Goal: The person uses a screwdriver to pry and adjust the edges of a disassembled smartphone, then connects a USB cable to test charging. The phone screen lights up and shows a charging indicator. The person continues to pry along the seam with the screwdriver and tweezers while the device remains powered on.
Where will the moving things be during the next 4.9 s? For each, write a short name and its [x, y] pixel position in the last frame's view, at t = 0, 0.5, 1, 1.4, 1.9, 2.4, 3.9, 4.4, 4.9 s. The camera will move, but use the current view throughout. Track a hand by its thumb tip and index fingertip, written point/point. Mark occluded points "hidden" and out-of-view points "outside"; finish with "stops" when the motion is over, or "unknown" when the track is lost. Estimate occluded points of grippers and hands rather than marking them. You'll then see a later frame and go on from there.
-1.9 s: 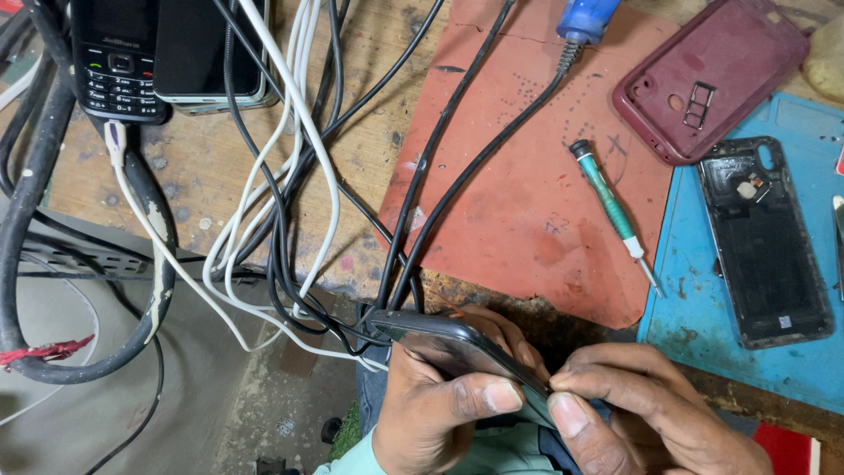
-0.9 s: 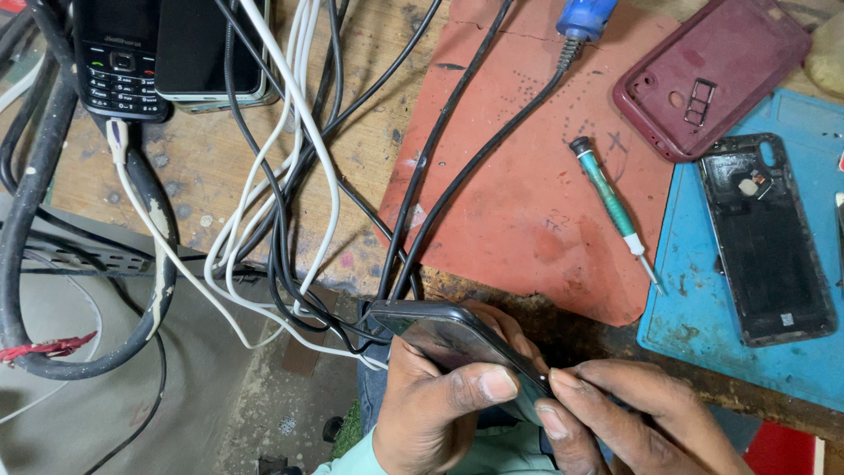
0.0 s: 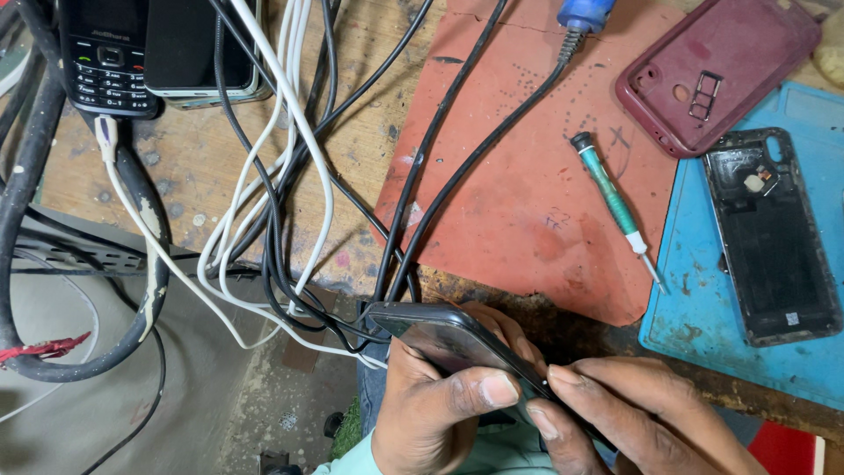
black smartphone with back removed: [488, 362] [486, 360] [486, 360] [488, 363] [454, 399] [439, 397] [469, 435] [467, 410] [297, 465]
white USB charging cable: hidden hidden hidden hidden hidden hidden hidden [591, 415] [390, 404]
left hand: [502, 388]/[508, 365] [500, 383]/[504, 362] [499, 384]/[502, 362] [503, 397]/[507, 381] [447, 418]/[460, 386] [423, 419]/[448, 386] [538, 465]/[572, 425] [452, 409]/[468, 364] outside
right hand: [545, 411]/[561, 373] [541, 409]/[560, 379] [542, 409]/[564, 382] [562, 405]/[563, 386] [660, 447]/[666, 408] [653, 411]/[645, 376] [635, 458]/[634, 430] [673, 421]/[668, 397] outside/[572, 473]

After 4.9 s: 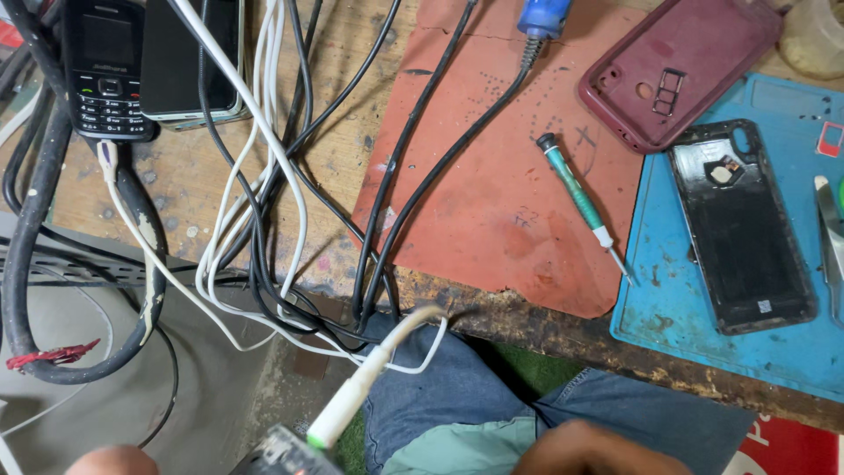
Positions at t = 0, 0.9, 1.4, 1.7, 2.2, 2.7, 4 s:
black smartphone with back removed: [287, 459] [507, 362] [470, 385] [463, 383] [452, 386] [441, 385] [455, 357]
white USB charging cable: [353, 393] [299, 231] [255, 257] [247, 256] [243, 247] [248, 246] [235, 285]
left hand: outside [366, 392]/[233, 328] [502, 448]/[380, 259] [492, 441]/[373, 248] [479, 433]/[380, 233] [463, 445]/[390, 244] [514, 370]/[361, 251]
right hand: outside/[552, 465] [627, 453]/[632, 422] [559, 469]/[571, 416] [517, 455]/[515, 393] [561, 447]/[554, 423] [558, 441]/[554, 434] [570, 413]/[573, 392]

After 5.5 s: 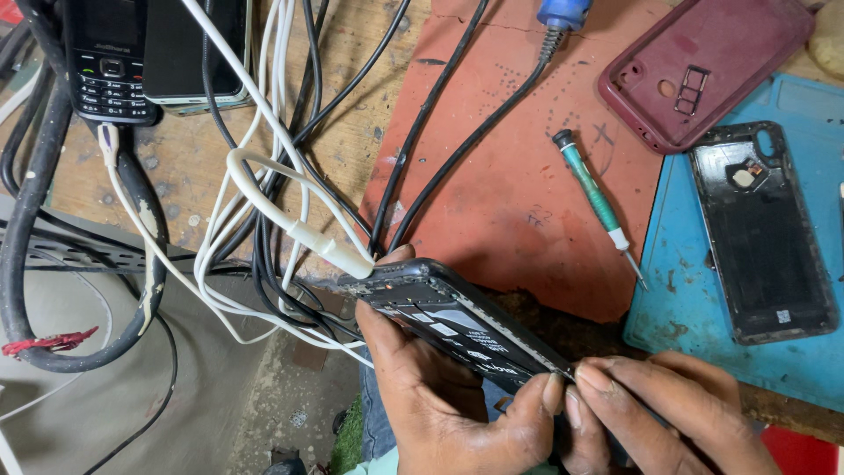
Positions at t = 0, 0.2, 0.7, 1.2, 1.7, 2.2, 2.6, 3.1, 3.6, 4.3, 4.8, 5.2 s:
black smartphone with back removed: [485, 346] [486, 346] [483, 340] [482, 340] [479, 330] [482, 327] [482, 326] [477, 324] [484, 332] [488, 323] [498, 303] [500, 301]
white USB charging cable: [314, 240] [317, 238] [322, 228] [328, 225] [328, 206] [341, 195] [340, 195] [337, 194] [344, 207] [359, 191] [412, 140] [414, 144]
left hand: [548, 375]/[408, 251] [548, 377]/[410, 249] [547, 371]/[425, 260] [550, 368]/[435, 256] [544, 364]/[438, 256] [546, 372]/[440, 254] [547, 370]/[441, 252] [543, 366]/[437, 251] [555, 372]/[445, 260] [556, 366]/[449, 247] [557, 348]/[458, 214] [570, 349]/[466, 219]
right hand: [569, 406]/[587, 383] [571, 403]/[586, 375] [579, 405]/[594, 364] [582, 402]/[600, 360] [579, 410]/[591, 372] [578, 393]/[605, 350] [575, 395]/[596, 358] [567, 392]/[578, 350] [592, 377]/[594, 344] [611, 383]/[607, 336] [628, 361]/[647, 298] [620, 379]/[665, 305]

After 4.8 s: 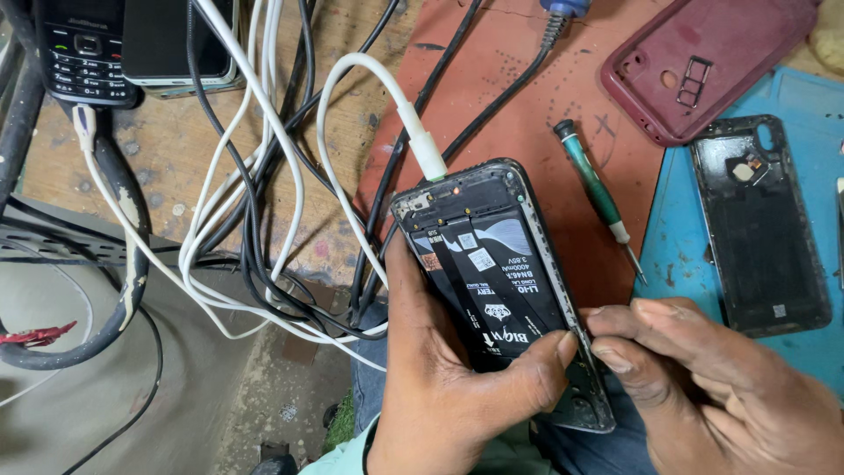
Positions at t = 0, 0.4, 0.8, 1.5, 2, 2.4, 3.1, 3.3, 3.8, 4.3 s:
black smartphone with back removed: [501, 297] [503, 295] [506, 297] [506, 299] [506, 303] [509, 305] [503, 297] [504, 298] [481, 269] [473, 255]
white USB charging cable: [413, 125] [415, 130] [413, 133] [400, 146] [402, 162] [418, 164] [406, 149] [405, 150] [353, 118] [340, 103]
tiny phone side button: hidden [594, 330] hidden hidden [610, 342] [604, 339] [602, 338] [605, 330] hidden hidden
left hand: [563, 344]/[458, 205] [576, 345]/[467, 210] [576, 348]/[465, 207] [578, 348]/[469, 224] [581, 354]/[468, 231] [589, 352]/[456, 228] [580, 343]/[463, 222] [582, 345]/[463, 227] [540, 313]/[432, 198] [531, 299]/[429, 183]
right hand: [628, 356]/[651, 293] [620, 374]/[668, 300] [629, 357]/[641, 307] [647, 376]/[642, 345] [645, 364]/[636, 332] [638, 374]/[626, 342] [624, 360]/[627, 328] [622, 368]/[630, 328] [704, 292]/[712, 271] [608, 315]/[627, 274]

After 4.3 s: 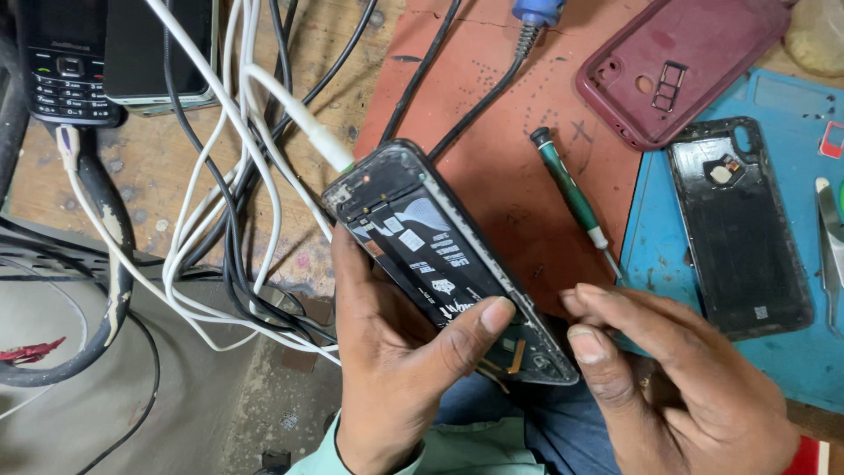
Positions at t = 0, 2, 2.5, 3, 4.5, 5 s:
black smartphone with back removed: [444, 267] [463, 280] [451, 284] [437, 279] [441, 288] [442, 290]
white USB charging cable: [306, 121] [420, 108] [353, 116] [338, 112] [352, 121] [350, 117]
curved metal tweezers: [831, 240] [831, 240] hidden hidden [636, 394] [671, 389]
left hand: [500, 309]/[401, 195] [500, 314]/[391, 185] [478, 328]/[437, 232] [472, 315]/[419, 217] [477, 318]/[455, 233] [477, 323]/[445, 233]
right hand: [583, 323]/[600, 281] [621, 318]/[760, 203] unknown

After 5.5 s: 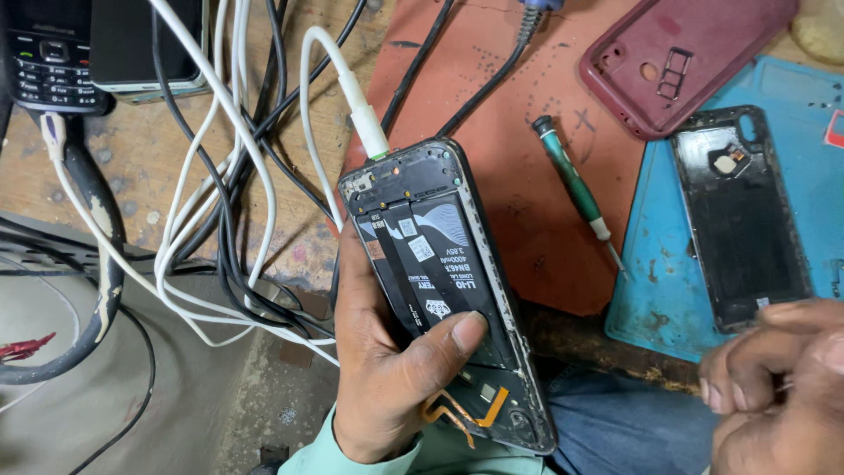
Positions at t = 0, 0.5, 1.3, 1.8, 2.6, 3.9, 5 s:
black smartphone with back removed: [446, 297] [438, 250] [438, 229] [603, 415] [437, 355] [450, 347] [435, 364]
white USB charging cable: [355, 96] [360, 47] [216, 112] [157, 372] hidden hidden hidden
curved metal tweezers: [682, 388] [696, 400] [719, 427] [718, 427] [717, 426] [602, 457] [639, 284]
left hand: [467, 328]/[403, 189] [435, 260]/[376, 149] [329, 291]/[172, 233] [36, 414]/[34, 374] [374, 353]/[433, 252] [420, 381]/[432, 241] [395, 368]/[428, 266]
right hand: [750, 374]/[777, 345] [556, 380]/[617, 367] [566, 308]/[563, 279] [706, 322]/[674, 288] [560, 364]/[632, 357] [516, 389]/[524, 363] [559, 282]/[615, 298]

